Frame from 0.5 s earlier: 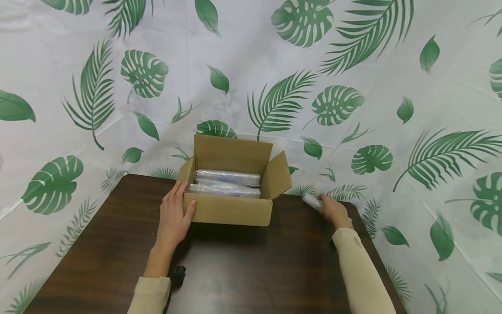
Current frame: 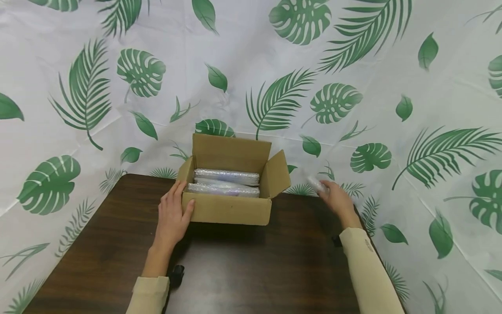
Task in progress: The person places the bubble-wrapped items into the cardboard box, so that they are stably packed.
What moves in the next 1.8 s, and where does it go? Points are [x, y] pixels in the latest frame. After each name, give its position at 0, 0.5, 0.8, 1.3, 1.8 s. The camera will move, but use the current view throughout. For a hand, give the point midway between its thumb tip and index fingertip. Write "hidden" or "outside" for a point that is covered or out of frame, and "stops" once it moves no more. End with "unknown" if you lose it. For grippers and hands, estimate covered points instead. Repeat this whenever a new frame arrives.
bubble-wrapped cylindrical item: [320, 188] [313, 159] [302, 146] [255, 146] [222, 166]
right hand: [321, 187] [315, 161] [307, 149] [259, 146] [225, 166]

